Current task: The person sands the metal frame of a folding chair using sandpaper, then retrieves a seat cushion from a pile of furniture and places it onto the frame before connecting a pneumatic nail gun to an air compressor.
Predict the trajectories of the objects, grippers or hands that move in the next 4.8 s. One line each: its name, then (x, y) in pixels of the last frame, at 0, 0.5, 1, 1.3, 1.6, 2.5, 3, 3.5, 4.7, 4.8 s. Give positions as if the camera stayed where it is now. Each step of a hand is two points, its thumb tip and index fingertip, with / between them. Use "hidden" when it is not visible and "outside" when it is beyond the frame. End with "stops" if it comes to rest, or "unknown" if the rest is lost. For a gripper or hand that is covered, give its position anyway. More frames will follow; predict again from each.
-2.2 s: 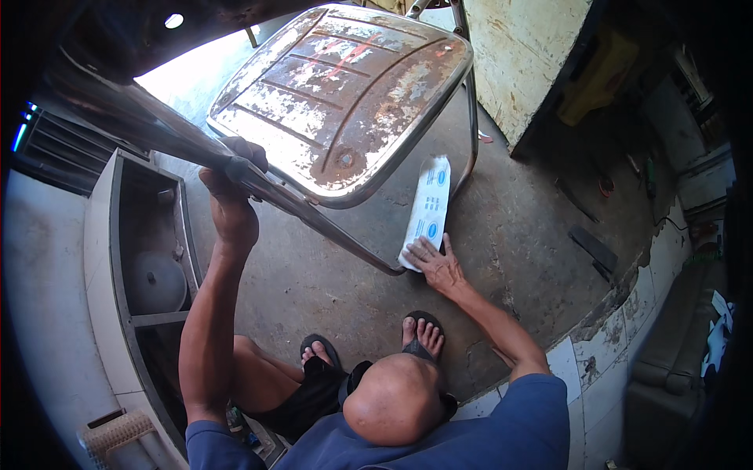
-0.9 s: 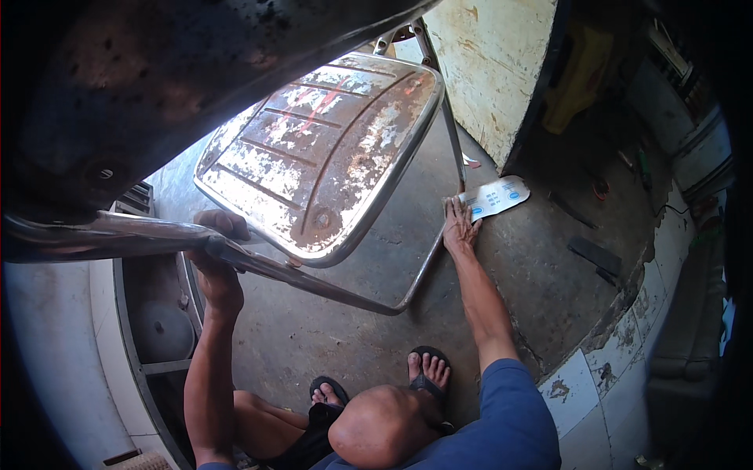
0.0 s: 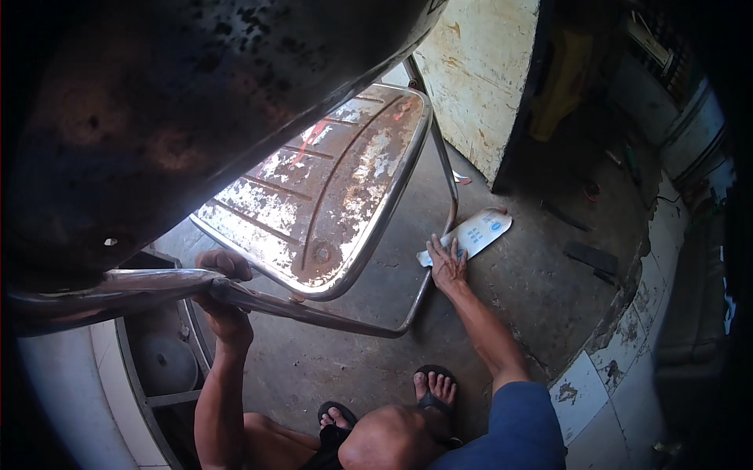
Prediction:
rusty metal folding chair: (312, 194) (310, 186) (316, 222) (363, 192) (365, 181) (336, 195) (335, 219) (321, 126) stops
white-backed sandpaper strip: (468, 236) (464, 290) (481, 327) stops
left hand: (189, 288)/(232, 268) (211, 273)/(250, 258) (299, 393)/(294, 340) (206, 286)/(197, 229) (186, 310)/(160, 259) (210, 266)/(237, 267) (226, 323)/(244, 310) unknown
right hand: (440, 261)/(434, 243) (460, 334)/(458, 312) (407, 331)/(423, 300) (436, 302)/(442, 289) (443, 284)/(444, 273) (436, 286)/(436, 271) (453, 281)/(465, 264) (467, 408)/(378, 383) outside outside

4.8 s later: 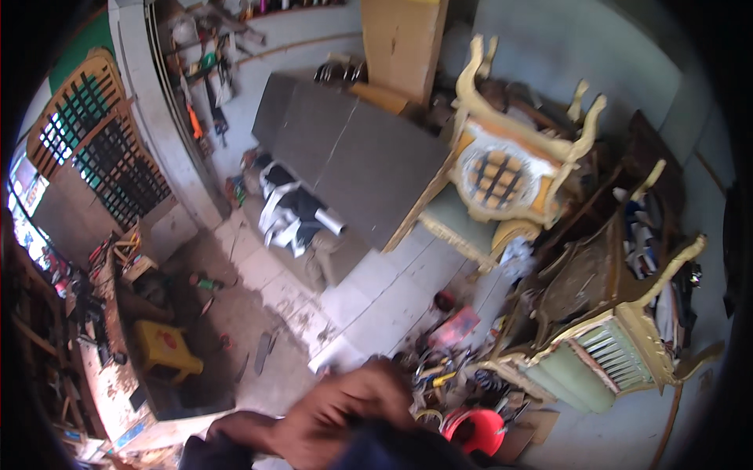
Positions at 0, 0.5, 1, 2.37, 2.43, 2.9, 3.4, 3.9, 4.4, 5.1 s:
black seat cushion with plywood base: hidden hidden (522, 97) (546, 73) (549, 85) (531, 203) (457, 378) outside outside outside
left hand: (358, 443)/(380, 426) (260, 213)/(288, 204) (336, 277)/(335, 279) (370, 159)/(365, 162) (370, 161)/(365, 163) (345, 229)/(343, 232) (380, 264)/(376, 267) (373, 428)/(370, 432) outside outside
right hand: (413, 415)/(416, 412) (392, 401)/(388, 395) (438, 283)/(440, 277) (588, 96)/(590, 98) (591, 114)/(591, 114) (550, 268)/(557, 263) (362, 461)/(388, 463) outside outside outside

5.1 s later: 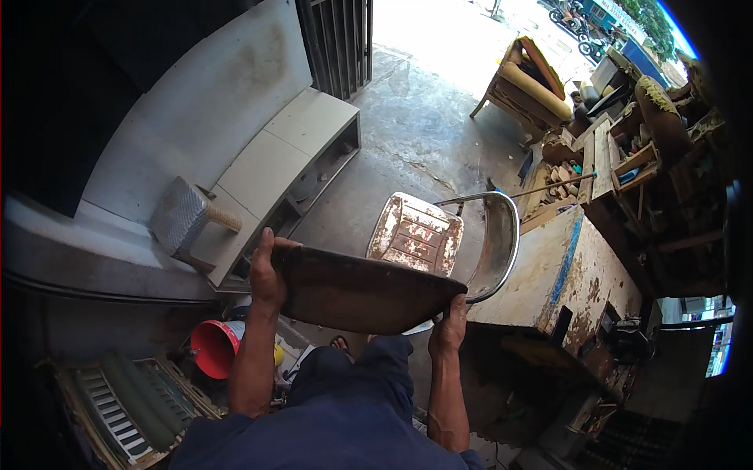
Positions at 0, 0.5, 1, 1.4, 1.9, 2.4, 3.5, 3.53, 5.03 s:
black seat cushion with plywood base: (367, 290) (400, 234) (398, 244) (401, 236) (417, 249) (420, 245) (415, 250) (415, 248) (418, 220)
left hand: (268, 232)/(295, 247) (393, 306)/(395, 280) (356, 234)/(344, 225) (357, 224)/(355, 224) (366, 254)/(362, 251) (377, 237)/(372, 232) (372, 244)/(365, 240) (372, 244)/(365, 240) (238, 247)/(232, 248)
right hand: (461, 296)/(449, 284) (451, 234)/(455, 232) (428, 268)/(436, 275) (436, 265)/(449, 274) (441, 269)/(460, 273) (434, 276)/(457, 277) (445, 269)/(455, 276) (445, 268)/(455, 274) (294, 392)/(292, 394)

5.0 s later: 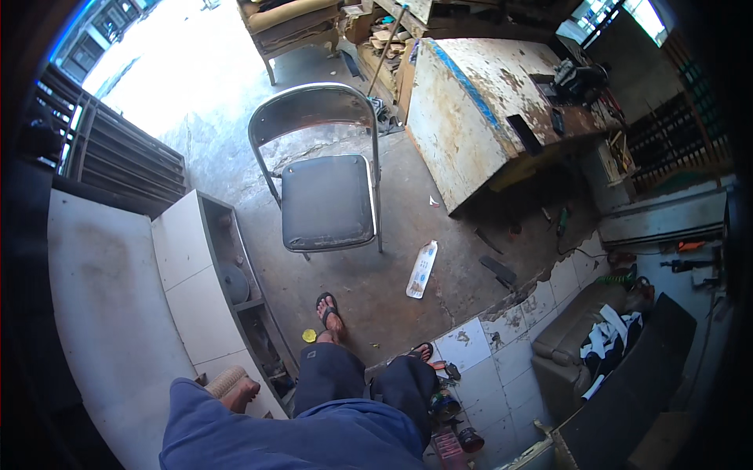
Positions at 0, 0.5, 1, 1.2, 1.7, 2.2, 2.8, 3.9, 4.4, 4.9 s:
left hand: (260, 384)/(259, 390) (352, 364)/(346, 364) (316, 324)/(313, 321) (287, 282)/(284, 280) (292, 230)/(282, 228) (295, 235)/(282, 226) (323, 226)/(318, 211) (321, 233)/(316, 218) (319, 229)/(314, 210) (281, 274)/(277, 260)
right hand: (424, 411)/(425, 411) (500, 405)/(493, 397) (452, 366)/(450, 364) (420, 309)/(420, 305) (369, 233)/(383, 232) (373, 235)/(383, 231) (342, 226)/(346, 206) (338, 229)/(342, 213) (336, 222)/(340, 205) (373, 359)/(376, 358)

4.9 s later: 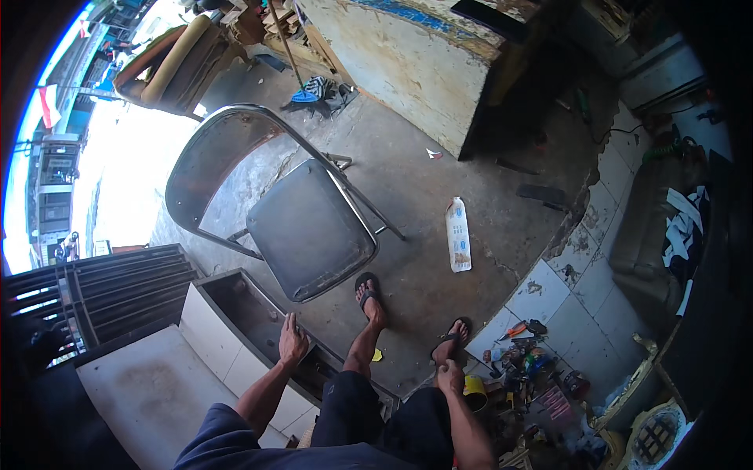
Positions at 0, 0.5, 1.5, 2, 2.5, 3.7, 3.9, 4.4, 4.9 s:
power cord with white plug: hidden hidden hidden hidden hidden (692, 146) (701, 137) (709, 140) (707, 148)
left hand: (302, 330)/(291, 316) (342, 418)/(338, 415) (537, 270)/(525, 268) (604, 253)/(594, 254) (615, 206)/(605, 204) (657, 100)/(652, 104) (657, 103)/(652, 107) (676, 122)/(670, 125) (701, 153)/(697, 154)
right hand: (442, 368)/(446, 362) (466, 434)/(462, 433) (567, 375)/(563, 372) (610, 354)/(605, 354) (672, 245)/(667, 245) (701, 153)/(700, 153) (710, 151)/(709, 151) unknown

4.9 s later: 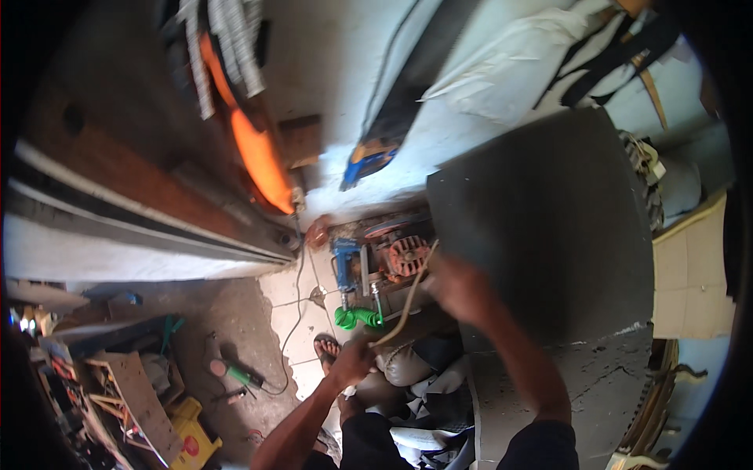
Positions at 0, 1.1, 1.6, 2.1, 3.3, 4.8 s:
power cord with white plug: (382, 341) (341, 338) (452, 281) (302, 362) (336, 296) (300, 210)
large dark gray foam slab: (553, 294) (621, 296) (660, 370) (652, 353) (622, 380) (622, 380)
left hand: (379, 351)/(377, 340) (361, 332)/(362, 323) (448, 287)/(448, 275) (296, 372)/(300, 361) (260, 392)/(272, 371) (298, 332)/(294, 333)
right hand: (444, 288)/(446, 268) (683, 317)/(701, 274) (640, 378)/(666, 356) (630, 355)/(654, 333) (288, 361)/(272, 377) (293, 214)/(308, 212)

